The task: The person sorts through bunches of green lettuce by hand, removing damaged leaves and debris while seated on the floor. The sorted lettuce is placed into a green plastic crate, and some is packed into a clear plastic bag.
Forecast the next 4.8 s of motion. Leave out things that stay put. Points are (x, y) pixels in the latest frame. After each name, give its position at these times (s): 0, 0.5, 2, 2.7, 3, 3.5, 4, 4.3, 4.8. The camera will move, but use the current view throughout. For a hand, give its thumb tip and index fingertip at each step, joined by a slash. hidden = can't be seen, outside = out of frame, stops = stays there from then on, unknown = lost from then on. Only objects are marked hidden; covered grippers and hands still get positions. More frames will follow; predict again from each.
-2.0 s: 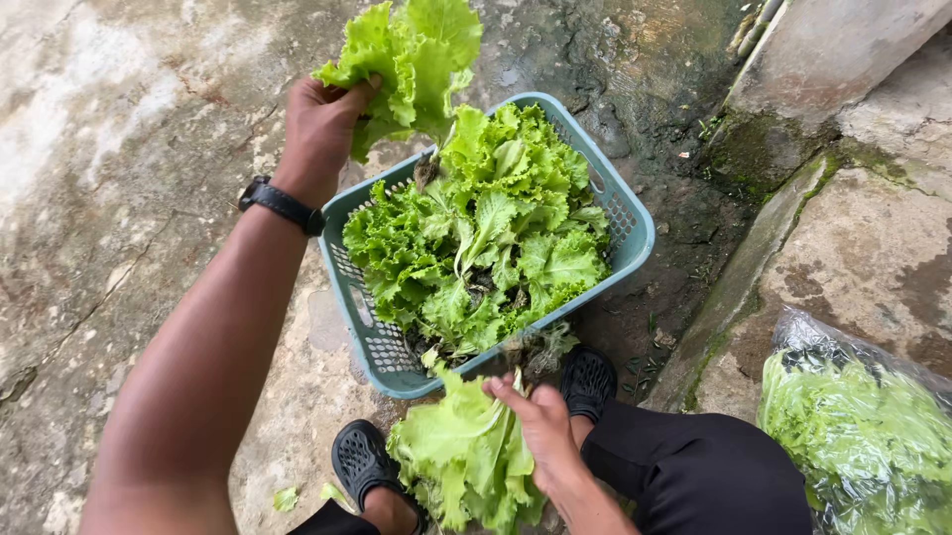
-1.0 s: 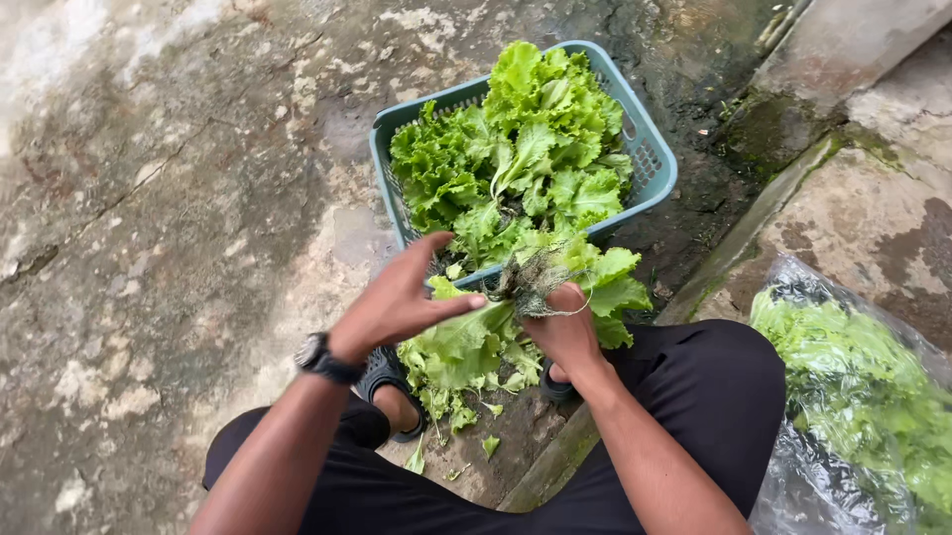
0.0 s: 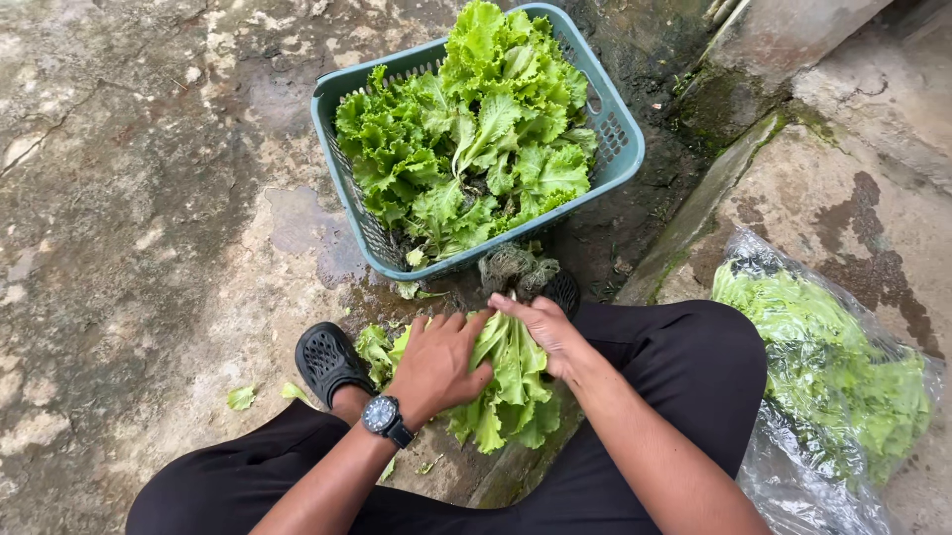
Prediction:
green lettuce bunch with roots: (503, 364) (484, 366) (521, 393) (533, 386) (529, 383) (529, 380) (525, 404) (529, 403) (536, 328)
left hand: (487, 368)/(485, 322) (487, 330)/(438, 287) (477, 300)/(485, 306) (465, 314)/(468, 342) (470, 300)/(474, 320) (470, 324)/(453, 324) (464, 312)/(468, 353) (471, 317)/(470, 354) (451, 287)/(462, 327)
right hand: (507, 299)/(535, 313) (500, 315)/(513, 327) (462, 334)/(473, 344) (475, 353)/(504, 352) (477, 344)/(501, 348) (486, 321)/(492, 329) (474, 363)/(498, 367) (471, 366)/(498, 366) (470, 349)/(481, 349)

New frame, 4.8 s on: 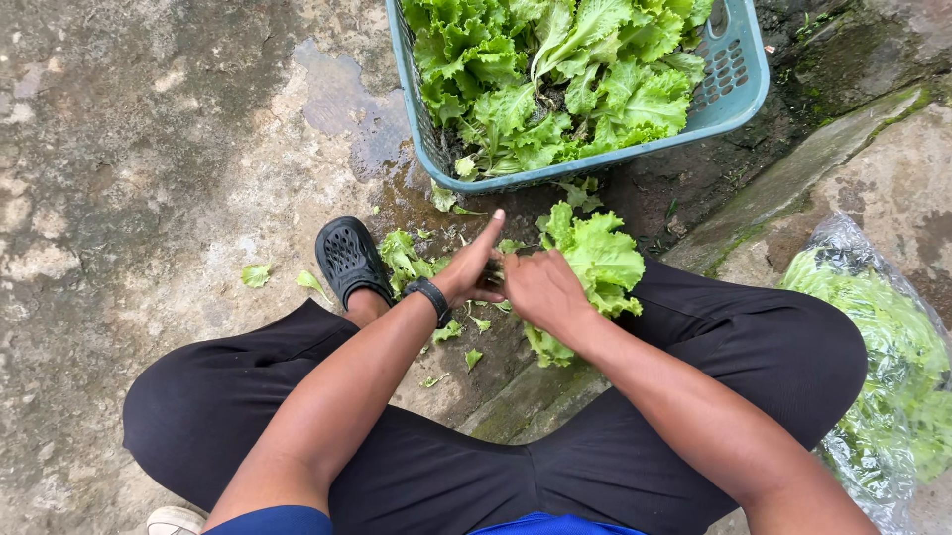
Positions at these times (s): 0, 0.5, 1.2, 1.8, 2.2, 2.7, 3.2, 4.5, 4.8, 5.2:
green lettuce bunch with roots: (583, 275) (586, 281) (614, 277) (915, 320) (941, 373) outside outside (903, 424) (935, 428) hidden
clear plastic bag of lettuce: (881, 357) (881, 357) (881, 357) (881, 357) (881, 357) (881, 357) (881, 357) outside outside (903, 0)
left hand: (506, 210)/(499, 256) (502, 259)/(497, 289) (505, 241)/(500, 219) (535, 317)/(510, 298) (903, 498)/outside outside outside outside outside outside
right hand: (508, 281)/(518, 283) (510, 291)/(521, 298) (620, 209)/(611, 218) outside outside unknown

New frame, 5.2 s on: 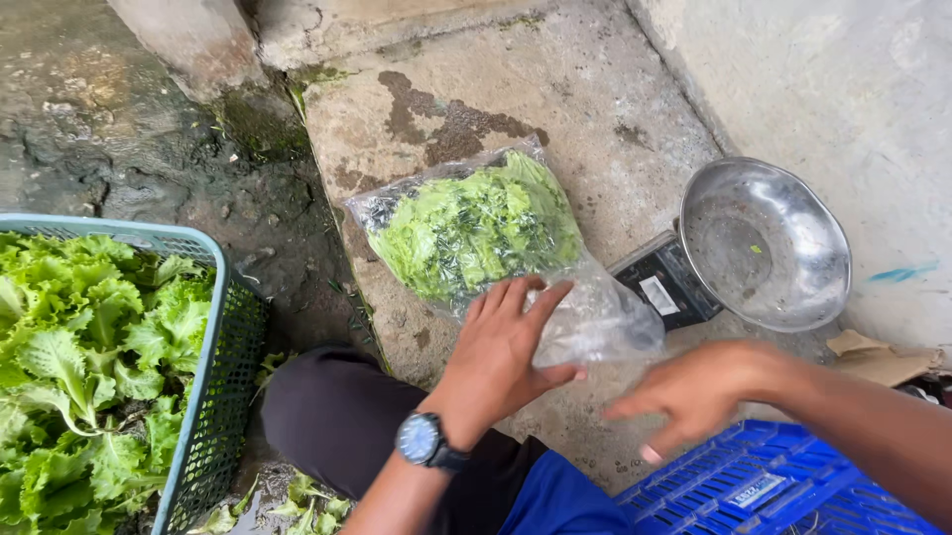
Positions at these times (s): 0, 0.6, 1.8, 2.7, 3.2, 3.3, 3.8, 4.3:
large leafy lettuce clump: hidden (30, 277) (30, 277) (43, 272) (52, 242) (18, 230) outside (113, 309)
left hand: (582, 377)/(569, 284) (90, 447)/(76, 424) (100, 446)/(47, 443) (148, 421)/(106, 417) (40, 456)/(11, 465) (6, 468)/outside outside outside
right hand: (647, 460)/(603, 418) (77, 320)/(49, 246) outside (12, 284)/outside (29, 222)/outside (1, 212)/outside outside (160, 326)/(122, 316)

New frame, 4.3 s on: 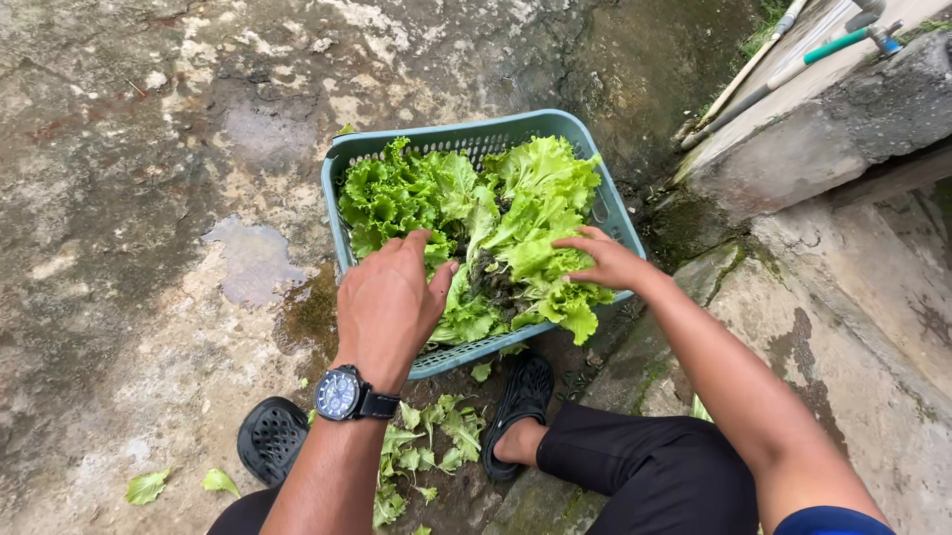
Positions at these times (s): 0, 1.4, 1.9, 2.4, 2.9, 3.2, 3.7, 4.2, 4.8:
small lettuce bunch with roots: hidden (584, 249) (538, 438) (571, 428) (550, 420) (545, 420) (544, 406) (558, 449) (563, 445)
left hand: (450, 268)/(426, 239) (501, 267)/(500, 233) (563, 389)/(570, 384) (499, 363)/(497, 340) (537, 407)/(534, 363) (560, 395)/(557, 389) (462, 415)/(448, 411) (559, 427)/(564, 390) (450, 427)/(444, 419)
right hand: (565, 281)/(553, 246) (655, 203)/(650, 199) (555, 395)/(580, 409) (600, 359)/(587, 359) (575, 377)/(563, 379) (577, 365)/(568, 347) (599, 349)/(596, 329) (565, 353)/(554, 337) (580, 355)/(554, 344)

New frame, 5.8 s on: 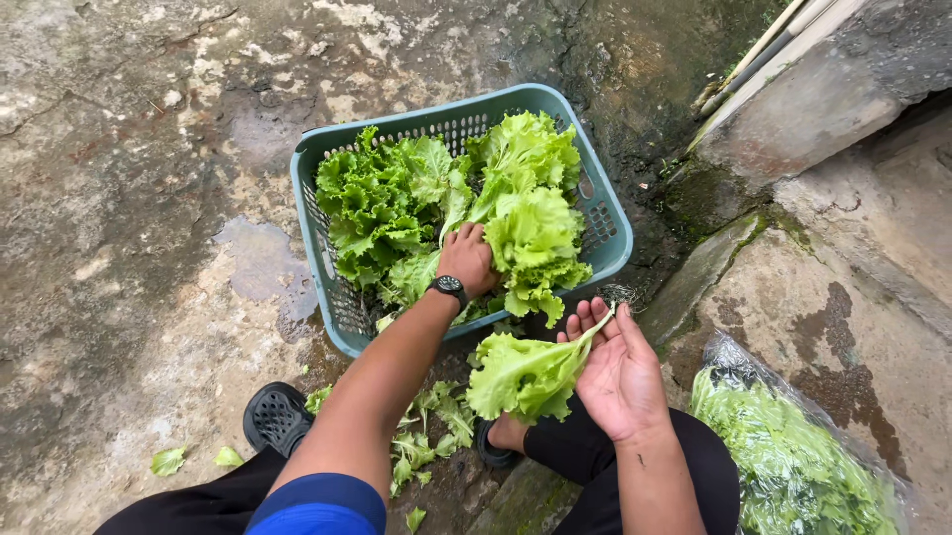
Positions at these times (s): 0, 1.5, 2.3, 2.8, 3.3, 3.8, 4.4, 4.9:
small lettuce bunch with roots: (533, 369) (502, 478) (510, 424) (520, 409) (498, 444) (530, 393) (608, 350) (587, 384)
left hand: (495, 277)/(483, 268) (458, 437)/(455, 430) (418, 417)/(412, 353) (379, 359)/(387, 330) (499, 402)/(484, 366) (503, 336)/(502, 343) (482, 252)/(478, 254) (392, 241)/(381, 243)
right hand: (623, 307)/(598, 304) (455, 449)/(469, 450) (517, 397)/(514, 392) (518, 373)/(510, 366) (493, 369)/(487, 369) (581, 324)/(564, 331) (695, 314)/(682, 309) (655, 311)/(638, 306)

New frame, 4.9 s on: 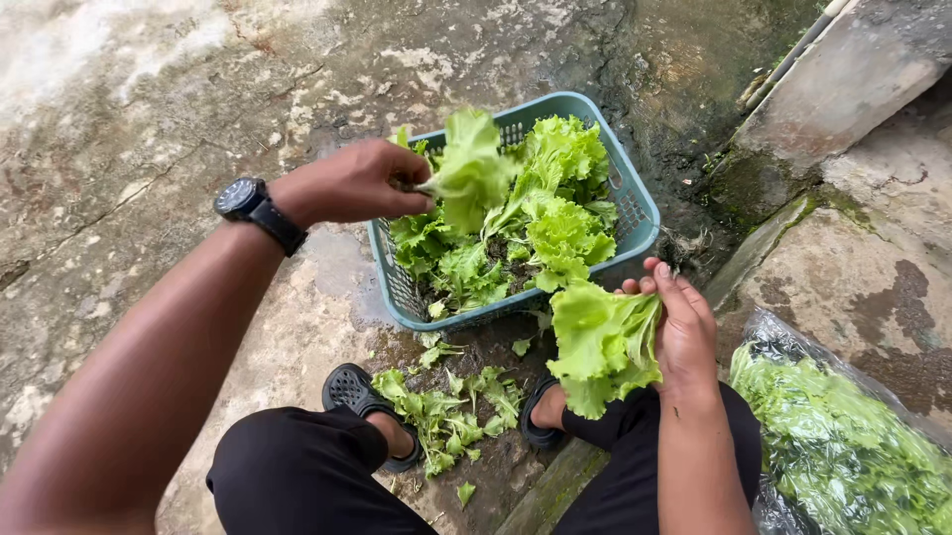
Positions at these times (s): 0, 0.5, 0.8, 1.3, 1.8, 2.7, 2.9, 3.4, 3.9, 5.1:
small lettuce bunch with roots: (607, 339) (499, 378) (515, 355) (519, 352) (533, 347) (536, 371) (538, 384) (532, 364) (549, 376) (527, 397)
left hand: (427, 205)/(419, 209) (500, 314)/(504, 313) (496, 268)/(495, 221) (499, 321)/(507, 311) (441, 355)/(422, 335) (517, 318)/(512, 288) (543, 345)/(537, 316) (512, 338)/(505, 323) (503, 309)/(515, 303) (450, 355)/(463, 397)
right hand: (667, 268)/(652, 265) (500, 336)/(493, 325) (527, 296)/(523, 299) (513, 316)/(517, 310) (544, 317)/(546, 308) (531, 303)/(522, 300) (531, 302)/(522, 303) (537, 306)/(531, 319) (500, 330)/(510, 346) (464, 393)/(473, 395)

